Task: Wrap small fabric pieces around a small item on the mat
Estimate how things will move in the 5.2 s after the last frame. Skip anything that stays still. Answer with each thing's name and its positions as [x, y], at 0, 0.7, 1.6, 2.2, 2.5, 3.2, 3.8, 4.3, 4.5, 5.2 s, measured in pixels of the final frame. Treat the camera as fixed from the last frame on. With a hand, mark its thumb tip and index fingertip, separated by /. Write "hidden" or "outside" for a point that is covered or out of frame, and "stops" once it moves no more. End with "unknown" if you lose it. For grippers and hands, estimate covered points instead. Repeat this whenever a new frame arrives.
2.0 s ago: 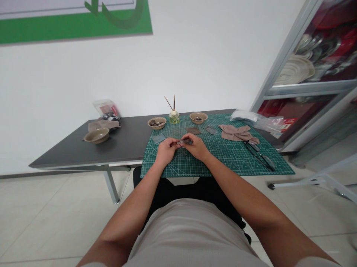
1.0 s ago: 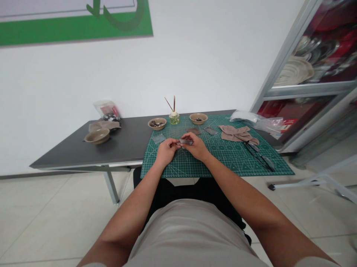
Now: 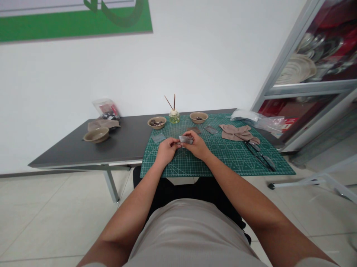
left hand: [178, 145]/[180, 143] [179, 145]/[180, 142] [180, 145]/[179, 141] [180, 145]/[180, 141] [180, 144]/[180, 141] [179, 144]/[180, 141] [178, 143]/[179, 138] [177, 140]/[176, 136] [178, 141]/[177, 139] [179, 143]/[180, 140]
right hand: [182, 144]/[182, 137] [183, 142]/[185, 134] [180, 144]/[181, 141] [181, 143]/[181, 141] [181, 143]/[181, 141] [181, 143]/[181, 141] [185, 137]/[185, 135] [185, 138]/[187, 129] [182, 141]/[184, 130] [181, 142]/[180, 138]

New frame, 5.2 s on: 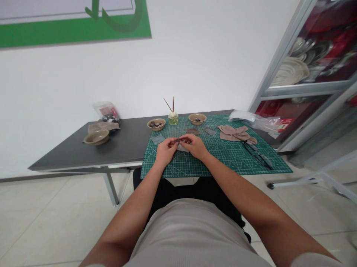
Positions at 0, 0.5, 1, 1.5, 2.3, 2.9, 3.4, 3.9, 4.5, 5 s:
small dark brown item: [181, 139] [188, 138] [190, 136] [188, 145] [186, 146] [185, 146] [185, 148] [186, 148] [184, 150] [187, 148]
left hand: [178, 144]/[179, 141] [179, 146]/[183, 143] [182, 148]/[183, 148] [183, 150]/[183, 148] [180, 151]/[183, 148] stops
right hand: [181, 143]/[179, 140] [186, 140]/[184, 137] [189, 140]/[190, 136] [186, 146]/[185, 146] [184, 148]/[183, 149] [183, 148]/[182, 148] [183, 150]/[182, 149] [183, 150]/[183, 151] stops

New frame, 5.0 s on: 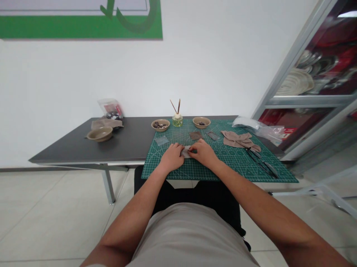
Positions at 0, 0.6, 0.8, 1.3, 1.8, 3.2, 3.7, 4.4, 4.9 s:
left hand: [181, 154]/[185, 150] [184, 155]/[186, 150] [186, 156]/[186, 149] [185, 155]/[186, 150] [186, 155]/[185, 150] [184, 154]/[186, 149] [184, 155]/[185, 141] [184, 155]/[183, 138] [184, 155]/[183, 139]

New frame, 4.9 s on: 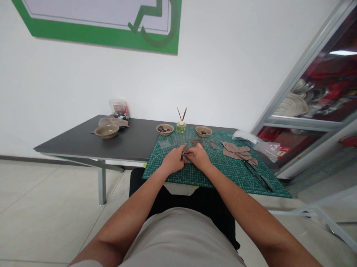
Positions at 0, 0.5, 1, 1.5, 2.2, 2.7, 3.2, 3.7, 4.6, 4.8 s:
small grey fabric piece: [185, 156] [186, 158] [185, 156] [186, 157] [186, 157] [186, 157] [185, 157] [190, 155] [196, 144] [194, 150]
small dark brown item: [187, 154] [188, 156] [188, 153] [188, 154] [190, 154] [189, 156] [186, 154] [184, 156] [179, 149] [182, 147]
left hand: [185, 161]/[186, 145] [186, 161]/[187, 146] [186, 161]/[187, 146] [186, 161]/[187, 146] [186, 161]/[187, 146] [186, 161]/[187, 147] [186, 161]/[188, 150] [184, 156]/[188, 155] [183, 152]/[182, 149] [186, 150]/[185, 148]
right hand: [187, 156]/[185, 155] [186, 157]/[184, 155] [185, 156]/[184, 154] [186, 156]/[185, 154] [187, 156]/[187, 156] [187, 156]/[187, 157] [186, 155]/[186, 157] [187, 158]/[192, 153] [196, 146]/[193, 138] [195, 149]/[194, 142]

